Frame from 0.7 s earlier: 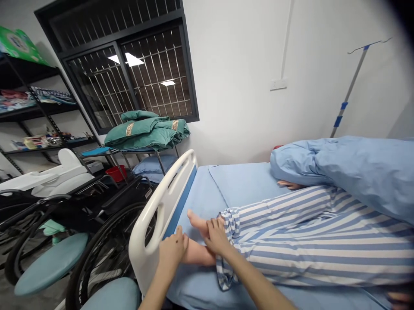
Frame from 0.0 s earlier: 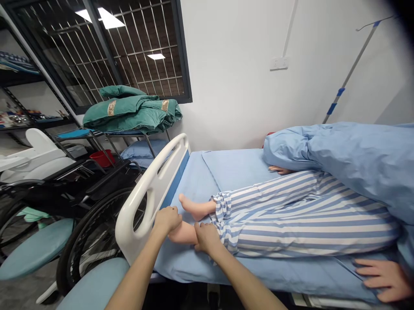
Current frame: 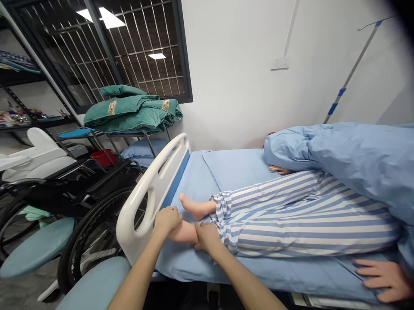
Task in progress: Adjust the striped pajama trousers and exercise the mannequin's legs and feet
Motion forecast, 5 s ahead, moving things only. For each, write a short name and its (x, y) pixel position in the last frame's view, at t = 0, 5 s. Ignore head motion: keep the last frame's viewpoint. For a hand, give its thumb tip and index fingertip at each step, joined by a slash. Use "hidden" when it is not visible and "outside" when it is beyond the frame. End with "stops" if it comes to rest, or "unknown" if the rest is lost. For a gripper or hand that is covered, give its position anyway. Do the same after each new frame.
left hand: (178, 213)/(174, 215) (174, 223)/(175, 220)
right hand: (197, 247)/(197, 228) (197, 222)/(200, 223)

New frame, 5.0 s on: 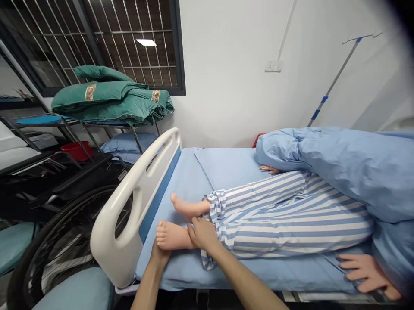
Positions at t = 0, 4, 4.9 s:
mannequin's left foot: (172, 236) (164, 232) (164, 232)
left hand: (164, 226)/(165, 222) (209, 209)/(203, 201) (215, 190)/(213, 194)
right hand: (190, 224)/(193, 225) (366, 274)/(366, 274) (348, 254)/(369, 266)

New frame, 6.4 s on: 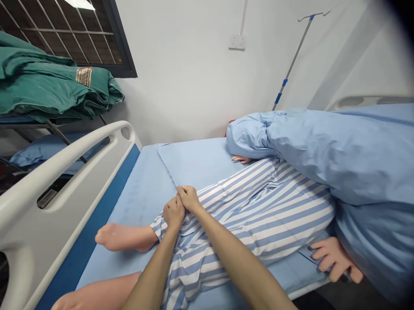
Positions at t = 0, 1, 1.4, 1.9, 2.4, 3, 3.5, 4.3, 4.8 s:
left hand: (178, 195)/(182, 205) (179, 195)/(181, 209) (185, 188)/(184, 201) (202, 178)/(202, 186) (204, 181)/(203, 188) (206, 182)/(204, 188) (225, 164)/(228, 171) (231, 166)/(232, 175) (225, 168)/(226, 176)
right hand: (180, 187)/(184, 197) (199, 176)/(205, 181) (202, 178)/(208, 184) (206, 174)/(209, 183) (211, 168)/(217, 176) (235, 160)/(233, 172) (237, 158)/(233, 171) (248, 143)/(246, 156) (247, 155)/(245, 166)

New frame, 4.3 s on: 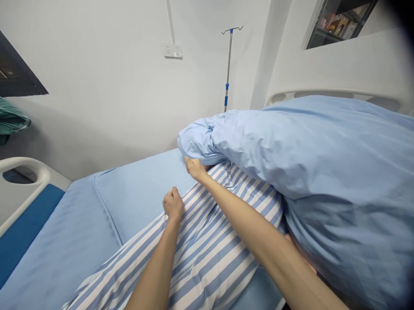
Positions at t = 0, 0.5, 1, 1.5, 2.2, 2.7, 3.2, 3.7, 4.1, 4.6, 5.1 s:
left hand: (174, 188)/(176, 200) (166, 194)/(167, 204) (76, 266)/(74, 287) (81, 271)/(70, 292) (70, 276)/(67, 296) (86, 250)/(88, 263) (91, 260)/(95, 274) (102, 257)/(94, 276) (113, 224)/(106, 240) (144, 213)/(150, 225) (146, 212)/(143, 227)
right hand: (186, 158)/(188, 172) (191, 170)/(193, 182) (191, 171)/(194, 183) (140, 208)/(150, 219) (73, 266)/(86, 279) (98, 241)/(99, 257) (98, 239)/(106, 249) (136, 214)/(145, 222) (144, 205)/(147, 217) (148, 202)/(150, 213) (173, 172)/(177, 181)

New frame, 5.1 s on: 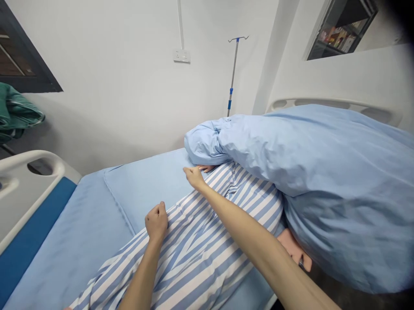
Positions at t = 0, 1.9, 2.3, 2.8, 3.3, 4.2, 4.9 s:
left hand: (162, 203)/(159, 217) (101, 253)/(105, 266) (99, 255)/(103, 269) (75, 264)/(95, 265) (64, 250)/(77, 259) (111, 246)/(114, 261) (126, 226)/(128, 237)
right hand: (185, 169)/(189, 177) (192, 176)/(197, 183) (173, 187)/(178, 195) (90, 254)/(102, 265) (95, 248)/(104, 261) (124, 201)/(130, 210) (150, 206)/(158, 212)

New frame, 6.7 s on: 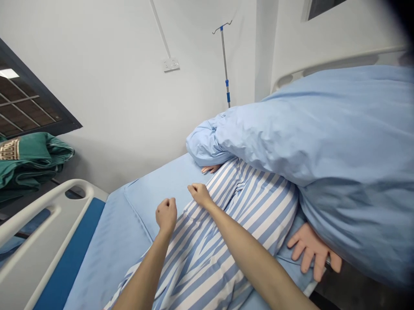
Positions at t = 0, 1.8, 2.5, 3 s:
left hand: (172, 201)/(173, 209) (132, 270)/(125, 298) outside outside
right hand: (190, 186)/(196, 194) (203, 177)/(204, 183) (185, 203)/(189, 210) outside

